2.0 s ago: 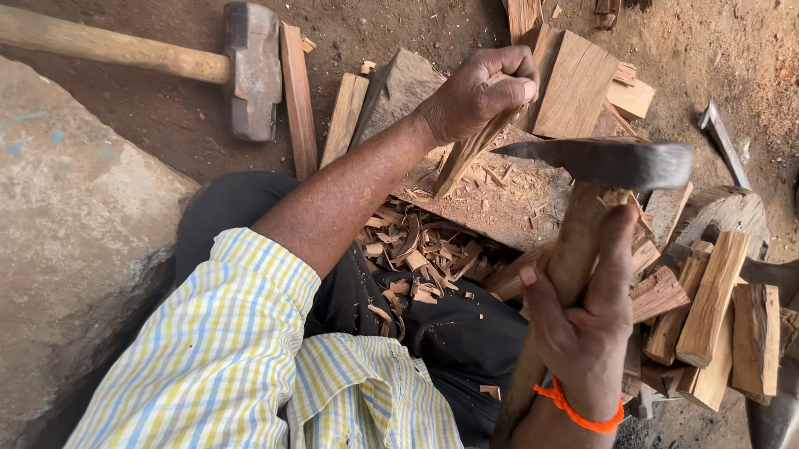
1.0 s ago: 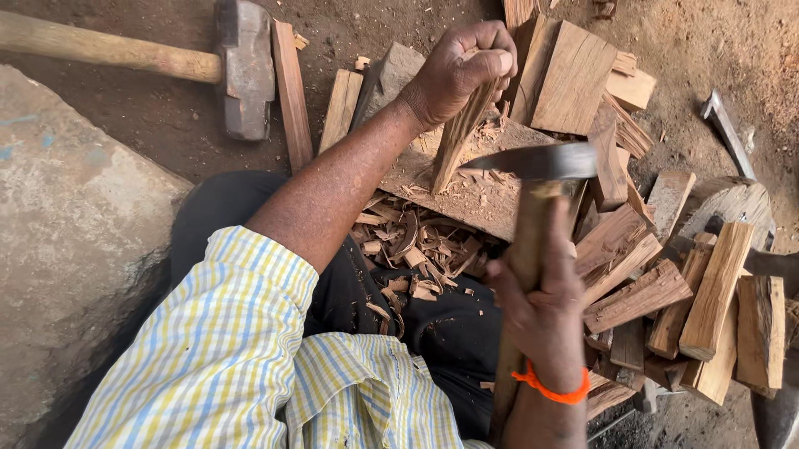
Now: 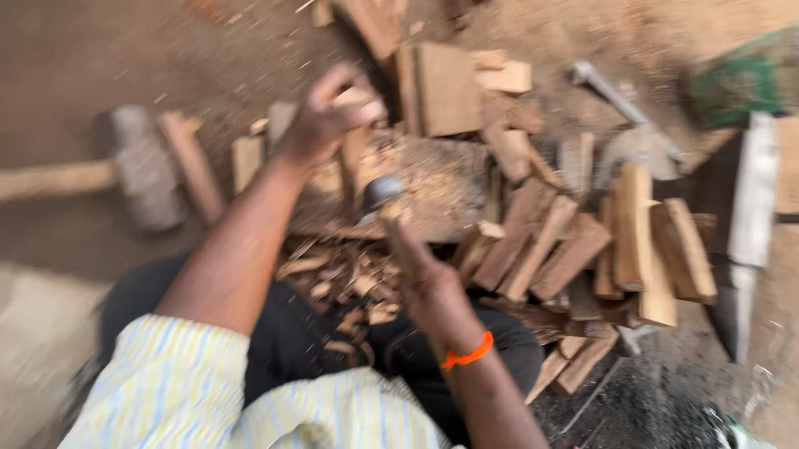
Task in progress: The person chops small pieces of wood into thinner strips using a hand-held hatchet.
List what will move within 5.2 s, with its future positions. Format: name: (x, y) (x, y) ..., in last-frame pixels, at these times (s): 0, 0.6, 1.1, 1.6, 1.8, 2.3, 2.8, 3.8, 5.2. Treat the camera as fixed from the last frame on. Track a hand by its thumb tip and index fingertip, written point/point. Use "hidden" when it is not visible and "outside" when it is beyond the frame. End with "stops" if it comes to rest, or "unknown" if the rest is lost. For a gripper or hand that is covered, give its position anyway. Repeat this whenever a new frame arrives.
hatchet with wooden handle: (397, 227) (417, 206) (418, 207) (426, 208) (459, 209) (412, 218) (382, 232) (404, 223) (486, 211)
left hand: (368, 109)/(368, 96) (373, 106)/(382, 119) (372, 107)/(382, 121) (370, 105)/(381, 118) (369, 108)/(378, 123) (361, 106)/(374, 119) (355, 101)/(369, 113) (344, 92)/(361, 98) (370, 119)/(371, 124)
right hand: (404, 290)/(397, 221) (418, 259)/(444, 180) (413, 268)/(432, 189) (422, 267)/(447, 188) (442, 273)/(487, 194) (409, 268)/(428, 200) (389, 276)/(398, 204) (406, 272)/(415, 205) (449, 272)/(498, 204)

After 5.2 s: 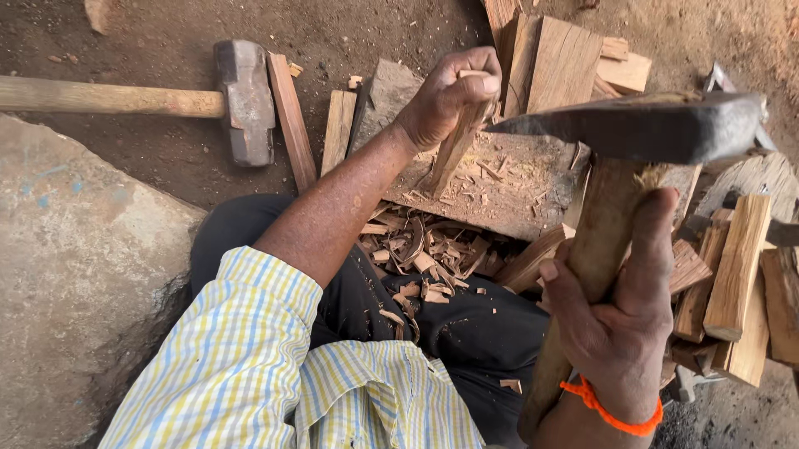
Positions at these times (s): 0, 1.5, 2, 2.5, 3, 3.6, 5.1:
hatchet with wooden handle: (609, 212) (501, 207) (470, 217) (474, 219) (472, 218) (568, 204) (551, 209)
narrow tapered wood piece: (458, 140) (449, 138) (441, 127) (438, 130) (435, 120) (456, 134) (455, 142)
left hand: (490, 89)/(486, 95) (478, 83)/(477, 91) (458, 66)/(459, 78) (456, 63)/(462, 68) (451, 42)/(471, 67) (487, 71)/(496, 86) (487, 82)/(492, 102)
right hand: (543, 267)/(633, 207) (492, 259)/(526, 195) (476, 266)/(496, 200) (474, 273)/(485, 204) (465, 266)/(485, 205) (521, 270)/(583, 204) (505, 262)/(563, 197)

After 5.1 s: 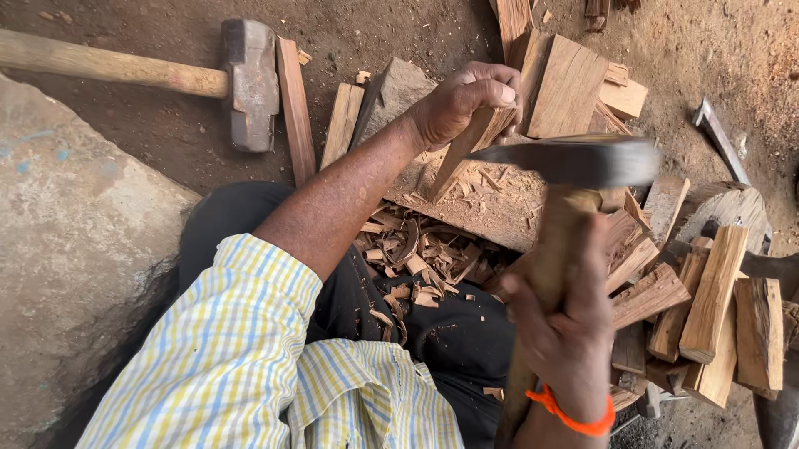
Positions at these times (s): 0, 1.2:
hatchet with wooden handle: (562, 227) (512, 226)
narrow tapered wood piece: (467, 150) (469, 134)
left hand: (507, 95)/(508, 115) (502, 74)/(506, 88)
right hand: (509, 275)/(577, 217) (489, 278)/(528, 223)

